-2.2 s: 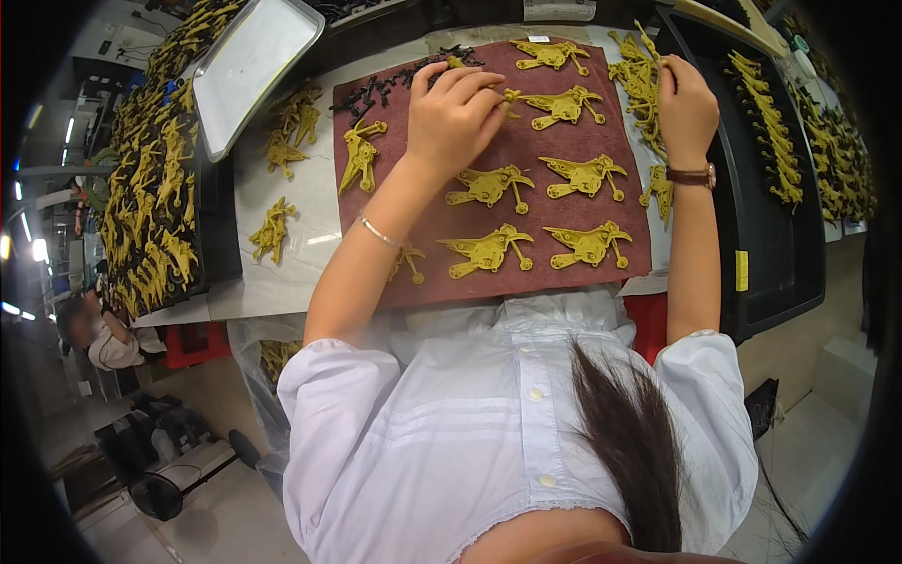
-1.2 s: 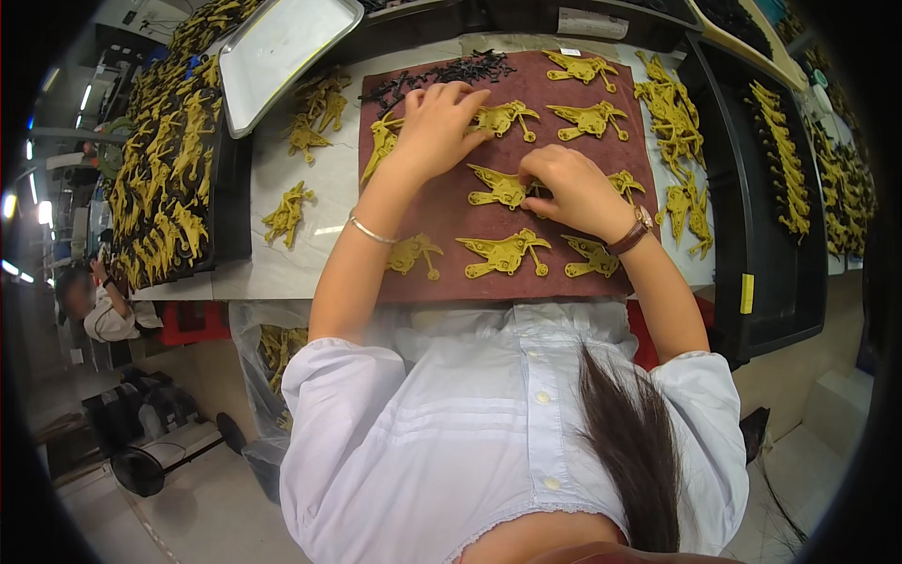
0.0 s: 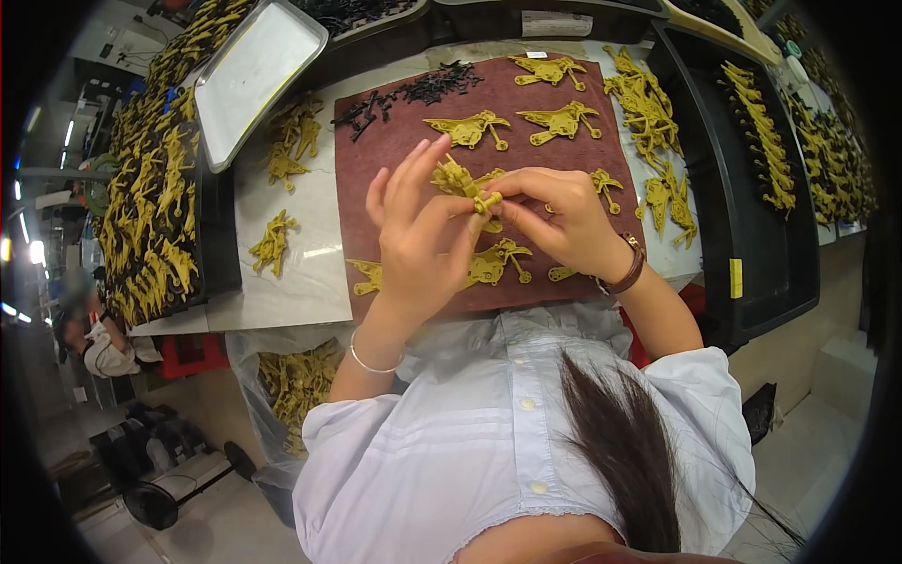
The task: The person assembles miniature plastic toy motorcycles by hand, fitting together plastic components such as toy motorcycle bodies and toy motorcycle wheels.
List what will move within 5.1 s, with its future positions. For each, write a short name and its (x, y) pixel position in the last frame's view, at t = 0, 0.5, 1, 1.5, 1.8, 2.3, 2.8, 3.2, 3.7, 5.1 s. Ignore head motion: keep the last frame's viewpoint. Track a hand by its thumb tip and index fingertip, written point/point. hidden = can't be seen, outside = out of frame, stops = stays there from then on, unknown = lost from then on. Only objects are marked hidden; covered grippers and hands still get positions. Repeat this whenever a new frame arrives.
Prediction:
yellow toy motorcycle body half: (462, 183) (393, 202) (383, 206) stops
yellow toy motorcycle body half: hidden hidden hidden hidden (302, 374) (285, 348) (273, 328) (298, 254) hidden (378, 140)
left hand: (469, 218)/(469, 211) (386, 214)/(394, 204) (282, 351)/(282, 348) (342, 372)/(328, 359) (301, 386)/(295, 378) (269, 346)/(282, 310) (263, 357)/(244, 345) (305, 275)/(290, 272) (297, 159)/(295, 152) (286, 223)/(277, 199)
right hand: (504, 208)/(491, 195) (657, 90)/(657, 80) (673, 149)/(673, 124) (626, 149)/(622, 126) (625, 163)/(622, 138) (585, 215)/(578, 188) (523, 252)/(513, 218) (481, 279)/(464, 238) (509, 262)/(497, 228) (403, 144)/(412, 138)

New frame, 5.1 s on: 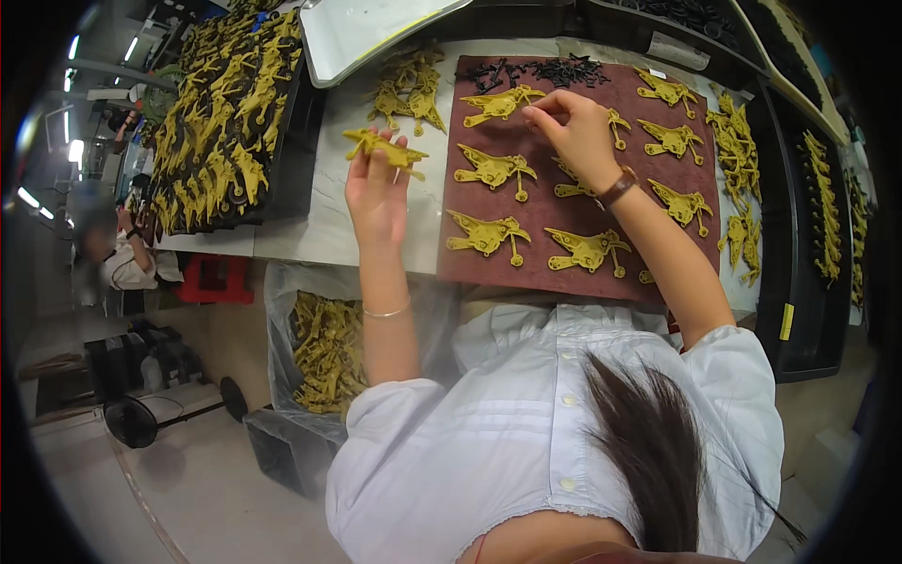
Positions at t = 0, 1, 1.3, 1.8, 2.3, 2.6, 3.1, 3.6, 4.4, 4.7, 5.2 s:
handful of small black plastic parts: (492, 73) (492, 73) (491, 73) (485, 71) (481, 58) (469, 59) (442, 74) hidden hidden hidden hidden
handful of small black plastic parts: hidden hidden hidden hidden hidden (520, 35) (495, 81) (496, 79) (516, 79) (513, 79) (519, 73)
small black plastic piece: hidden hidden hidden hidden hidden hidden hidden (477, 90) (493, 107) stops
left hand: (391, 156)/(383, 132) (489, 91)/(481, 59) (483, 92)/(486, 65) (472, 80)/(475, 65) (475, 71)/(477, 57) (473, 63)/(476, 52) (465, 77)/(454, 78) (482, 110)/(476, 110) (488, 141)/(484, 111) (486, 143)/(480, 111) (477, 124)/(475, 109)
right hand: (528, 115)/(534, 113) (751, 158)/(755, 155) (676, 105)/(677, 93) (504, 90)/(491, 65) (498, 59)/(484, 37) (513, 20)/(504, 20) (493, 97)/(482, 86) (489, 94)/(486, 83) (511, 106)/(509, 100) (512, 111)/(510, 102) (505, 95)/(507, 86)

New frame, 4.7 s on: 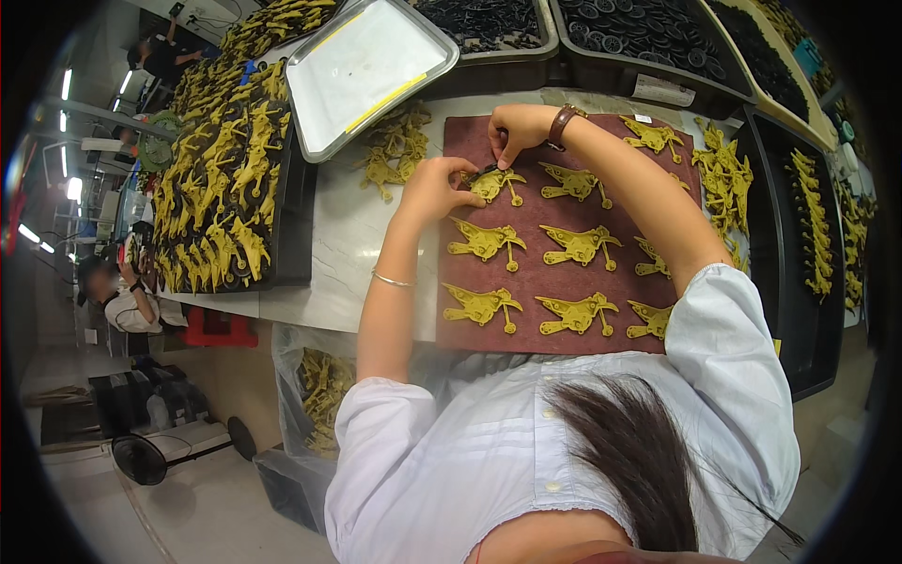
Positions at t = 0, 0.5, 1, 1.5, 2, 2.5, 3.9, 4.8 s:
handful of small black plastic parts: (503, 137) (509, 131) (501, 147) hidden hidden hidden (535, 209) (532, 263)
left hand: (479, 206)/(473, 173) (470, 189)/(467, 172) (467, 178)/(465, 172) (454, 165)/(457, 158) (478, 256)/(474, 221) (478, 259)/(472, 230) (477, 251)/(480, 213) (494, 299)/(494, 282)
right hand: (503, 171)/(501, 160) (496, 156)/(497, 146) (489, 166)/(489, 155) (485, 153)/(488, 147) (505, 225)/(507, 216) (503, 226)/(507, 214) (498, 237)/(495, 225) (509, 291)/(508, 277)

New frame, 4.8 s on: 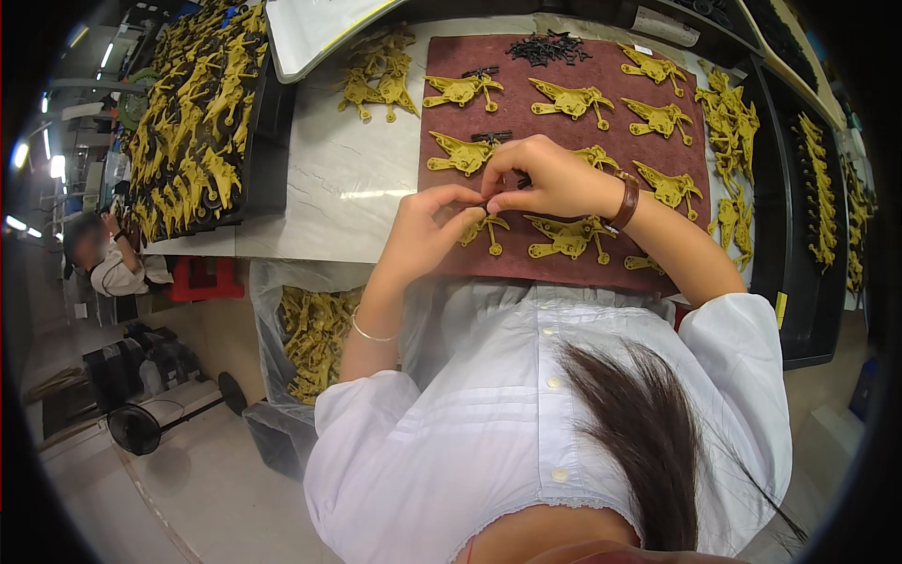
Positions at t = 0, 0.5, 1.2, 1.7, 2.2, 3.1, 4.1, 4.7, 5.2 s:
handful of small black plastic parts: hidden hidden hidden (554, 179) (571, 192) hidden (582, 124) (575, 116) hidden
handful of small black plastic parts: (520, 179) hidden hidden (622, 162) (642, 181) (609, 201) (644, 128) (633, 132) (624, 129)
small black plastic piece: hidden hidden hidden hidden (600, 194) (577, 217) (592, 211) stops
left hand: (478, 218)/(478, 201) (459, 246)/(471, 209) (462, 240)/(487, 204) (559, 199)/(563, 130) (569, 210)/(582, 172) (558, 259)/(563, 227) (586, 145)/(584, 109) (574, 128)/(568, 116) (564, 178)/(569, 149)
right hand: (495, 208)/(493, 194) (499, 203)/(500, 194) (515, 205)/(511, 190) (572, 178)/(583, 154) (602, 196)/(598, 185) (590, 224)/(585, 211) (597, 142)/(595, 130) (590, 133)/(587, 128) (598, 136)/(598, 130)

